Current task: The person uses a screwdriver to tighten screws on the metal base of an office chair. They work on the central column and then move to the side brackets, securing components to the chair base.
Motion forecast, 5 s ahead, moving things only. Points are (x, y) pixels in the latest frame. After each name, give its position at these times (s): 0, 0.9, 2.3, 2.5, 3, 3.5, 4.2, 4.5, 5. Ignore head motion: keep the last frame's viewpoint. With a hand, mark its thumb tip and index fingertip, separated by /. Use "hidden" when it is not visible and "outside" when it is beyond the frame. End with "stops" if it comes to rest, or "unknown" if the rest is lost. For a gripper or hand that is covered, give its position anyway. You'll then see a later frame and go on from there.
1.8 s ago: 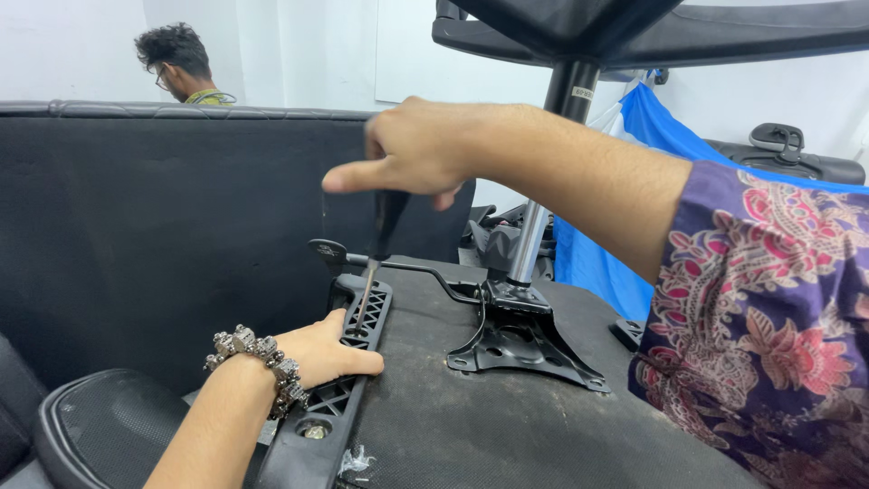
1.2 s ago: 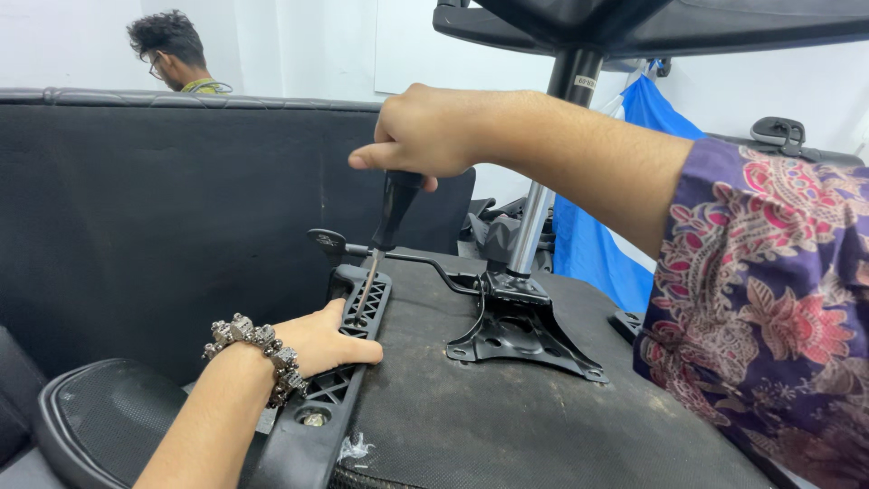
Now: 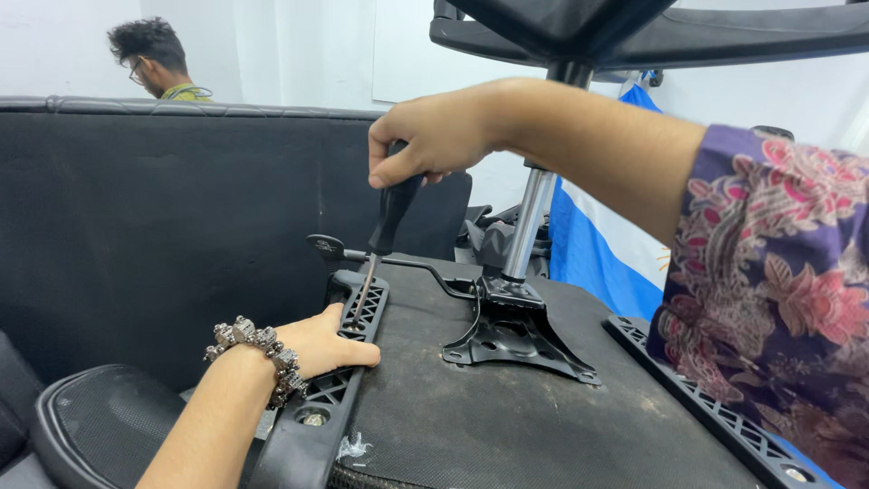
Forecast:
right hand: (373, 186)/(394, 184) (351, 180)/(395, 166) (363, 217)/(352, 175) (356, 184)/(390, 177) (344, 198)/(384, 170) (369, 203)/(362, 161) (349, 187)/(372, 149) (356, 168)/(380, 158) (346, 165)/(383, 150)

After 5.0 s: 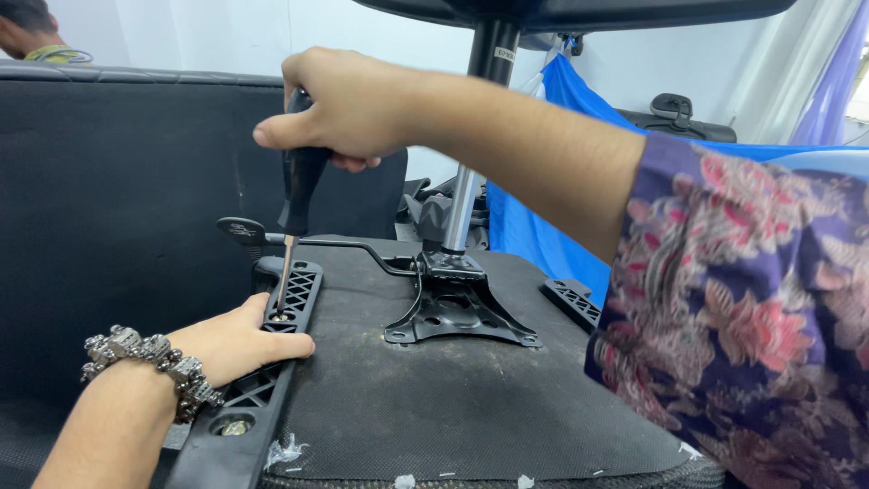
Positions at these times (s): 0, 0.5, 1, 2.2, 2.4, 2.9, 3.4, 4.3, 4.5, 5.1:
black-handled screwdriver: (297, 200) (305, 204) (282, 201) (271, 202) (283, 201) (272, 200) (280, 199) (297, 188) (307, 183) (331, 207)
right hand: (252, 135)/(298, 120) (281, 158)/(325, 130) (247, 173)/(262, 115) (246, 180)/(234, 127) (229, 139)/(285, 112) (254, 159)/(249, 115) (251, 143)/(272, 123) (272, 133)/(307, 124) (300, 128)/(326, 119) (327, 153)/(347, 146)

